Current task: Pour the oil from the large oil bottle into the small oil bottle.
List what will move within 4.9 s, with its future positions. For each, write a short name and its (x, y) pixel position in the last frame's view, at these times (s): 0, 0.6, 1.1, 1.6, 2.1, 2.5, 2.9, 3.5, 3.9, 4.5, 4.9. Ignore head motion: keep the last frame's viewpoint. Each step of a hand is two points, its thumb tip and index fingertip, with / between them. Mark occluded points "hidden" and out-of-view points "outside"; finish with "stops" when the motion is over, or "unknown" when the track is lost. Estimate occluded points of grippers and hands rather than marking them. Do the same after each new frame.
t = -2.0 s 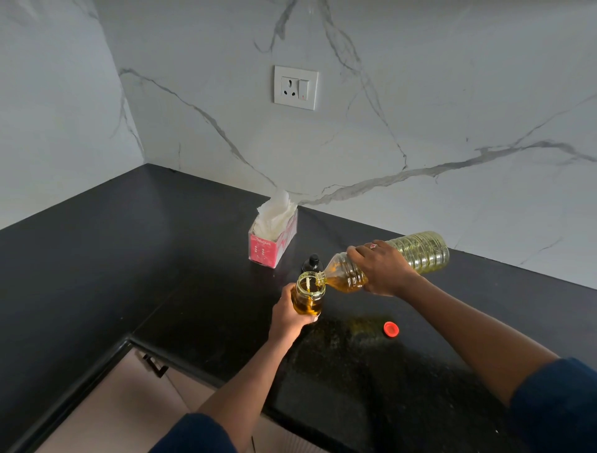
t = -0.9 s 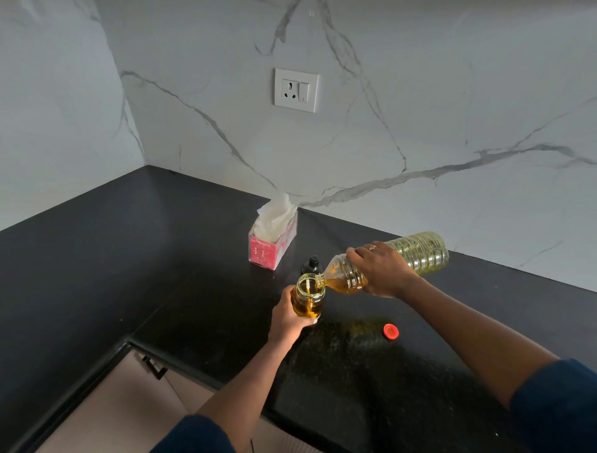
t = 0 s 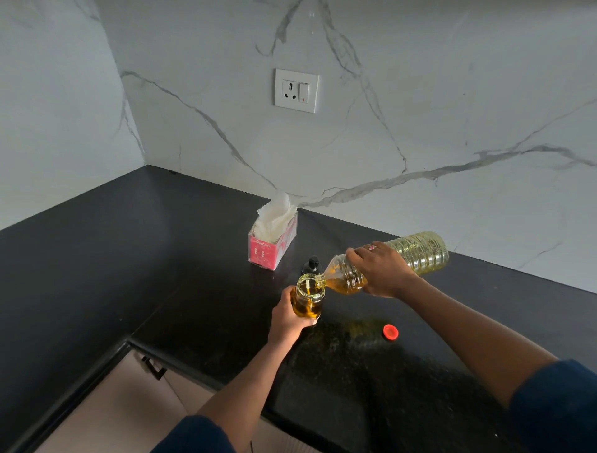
large clear plastic oil bottle: (387, 263) (387, 263) (387, 263) (387, 263) (387, 263) (387, 264) (387, 267) (388, 272) (393, 277) (394, 284) (395, 276)
right hand: (364, 289)/(348, 252) (364, 288)/(349, 252) (363, 290)/(349, 252) (365, 289)/(349, 252) (364, 287)/(348, 251) (364, 288)/(348, 253) (364, 290)/(350, 252) (365, 293)/(353, 256) (367, 296)/(358, 257) (364, 302)/(360, 258) (368, 292)/(371, 251)

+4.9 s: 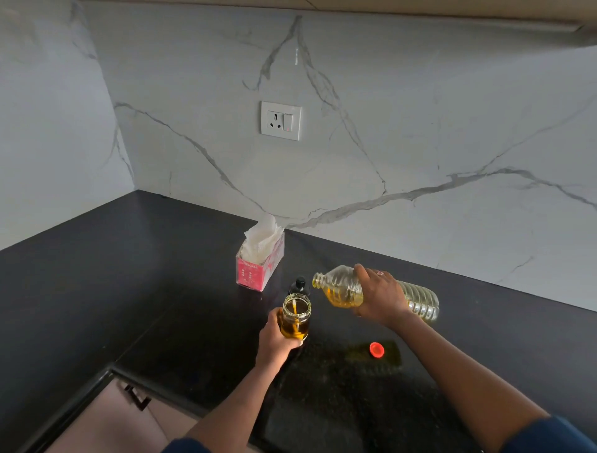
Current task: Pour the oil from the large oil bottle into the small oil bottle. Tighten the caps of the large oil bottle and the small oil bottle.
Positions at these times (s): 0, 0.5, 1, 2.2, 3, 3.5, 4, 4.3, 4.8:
large clear plastic oil bottle: (378, 293) (353, 280) (352, 287) stops
small glass oil bottle: (296, 318) (296, 315) (296, 313) (303, 314) (301, 307) stops
red bottle cap: (377, 349) (377, 349) (377, 349) (374, 341) (371, 233) (364, 235) stops
left hand: (304, 343)/(284, 312) (310, 338)/(290, 307) (309, 335)/(287, 305) (318, 326)/(278, 294) (379, 257)/(342, 229) (380, 265)/(358, 242) stops
right hand: (353, 310)/(354, 270) (335, 281)/(361, 253) (336, 282)/(366, 262) (374, 350)/(373, 341) (366, 235)/(376, 228) (369, 234)/(358, 225) (372, 234)/(357, 234) (351, 235)/(373, 231) (364, 236)/(361, 231)

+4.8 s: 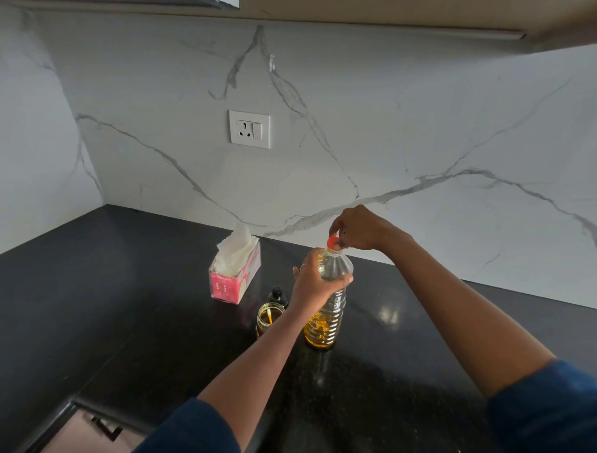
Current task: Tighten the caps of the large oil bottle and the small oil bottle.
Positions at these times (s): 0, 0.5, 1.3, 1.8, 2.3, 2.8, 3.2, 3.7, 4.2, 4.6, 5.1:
large clear plastic oil bottle: (326, 299) (327, 299) (341, 295) (344, 288) stops
small glass oil bottle: (269, 320) (269, 320) (269, 320) (269, 320) (267, 322) (268, 322) (270, 322) (271, 333) stops
red bottle cap: (334, 243) (335, 244) (352, 242) stops
black dispenser cap: (276, 296) (276, 296) (276, 296) (276, 296) (275, 293) (272, 298) (262, 284) (268, 313) (266, 317) (265, 317) (271, 309)
left hand: (352, 273)/(329, 249) (352, 273)/(328, 249) (369, 273)/(341, 244) (288, 280)/(269, 256) (284, 343)/(260, 305) (284, 343)/(273, 314) (283, 340)/(273, 311) (284, 341)/(272, 314) (284, 342)/(271, 317) (284, 339)/(270, 313) (283, 339)/(269, 310)
right hand: (333, 244)/(331, 239) (334, 246)/(325, 234) (345, 244)/(355, 235) (284, 254)/(290, 245) (269, 300)/(270, 275) (273, 304)/(269, 294) (258, 295)/(251, 278) (269, 326)/(255, 306) (271, 328)/(252, 315) (265, 330)/(254, 316) (273, 323)/(276, 289)

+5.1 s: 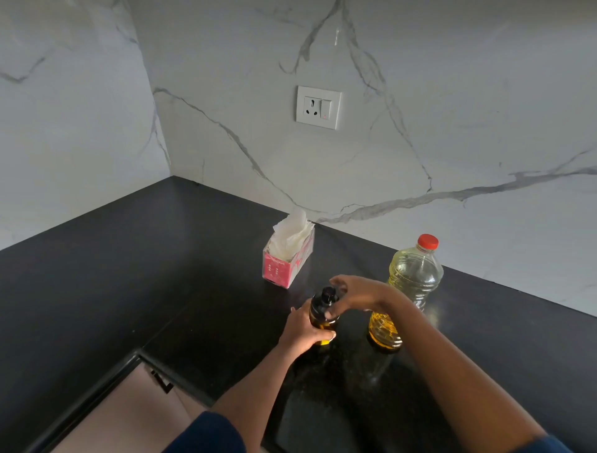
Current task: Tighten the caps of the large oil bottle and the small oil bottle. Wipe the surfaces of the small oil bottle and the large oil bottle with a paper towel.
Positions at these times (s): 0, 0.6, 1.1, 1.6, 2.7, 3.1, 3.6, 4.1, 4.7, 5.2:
small glass oil bottle: (323, 325) (323, 329) (323, 330) hidden (335, 288) (335, 288) (335, 288) (335, 288) (335, 288) (336, 294)
black dispenser cap: (325, 302) (325, 299) (325, 299) (326, 297) (335, 268) stops
white paper towel: hidden hidden hidden hidden (293, 217) (293, 217) (290, 210) (316, 200) (351, 232) (341, 265)
left hand: (333, 333)/(320, 300) (333, 331)/(321, 303) (331, 325)/(323, 308) (323, 317)/(320, 305) (280, 219)/(269, 217) (287, 220)/(276, 216) (285, 208)/(277, 202) (311, 202)/(306, 198) (322, 258)/(324, 247) (352, 283)/(339, 264)
right hand: (326, 317)/(331, 281) (308, 314)/(317, 293) (306, 308)/(317, 295) (309, 300)/(323, 288) (304, 207)/(304, 199) (303, 213)/(295, 198) (304, 200)/(298, 197) (324, 189)/(321, 210) (377, 229)/(376, 224) (348, 276)/(342, 248)

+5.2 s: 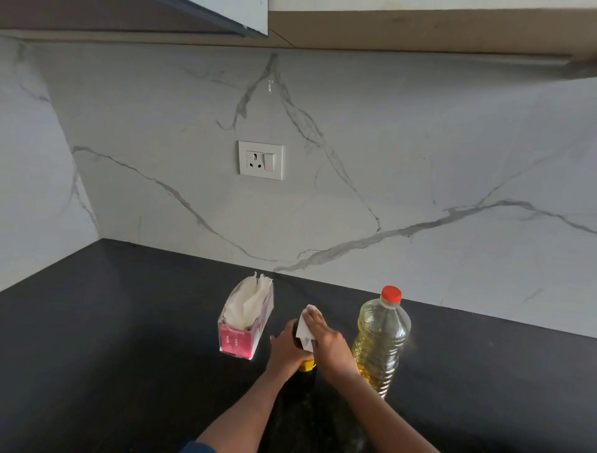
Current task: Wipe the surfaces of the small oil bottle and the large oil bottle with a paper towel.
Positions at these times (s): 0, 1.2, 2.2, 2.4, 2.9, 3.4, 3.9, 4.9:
small glass oil bottle: (306, 357) (283, 387) (280, 389) (276, 381) (283, 389) (283, 390) stops
black dispenser cap: (299, 333) (280, 365) (273, 366) (271, 365) (277, 361) (278, 365) (279, 363) (279, 358)
white paper towel: (307, 327) (288, 334) (274, 343) (286, 340) (269, 347) (268, 351) (296, 359) (289, 378)
left hand: (321, 342)/(304, 320) (297, 384)/(282, 349) (284, 370)/(278, 358) (279, 370)/(276, 353) (297, 383)/(275, 352) (296, 384)/(274, 352) (298, 383)/(276, 345) (280, 366)/(278, 348)
right hand: (316, 336)/(305, 306) (296, 353)/(266, 333) (284, 358)/(274, 343) (287, 369)/(274, 347) (279, 356)/(269, 338) (283, 356)/(270, 338) (289, 353)/(284, 340) (292, 358)/(283, 343)

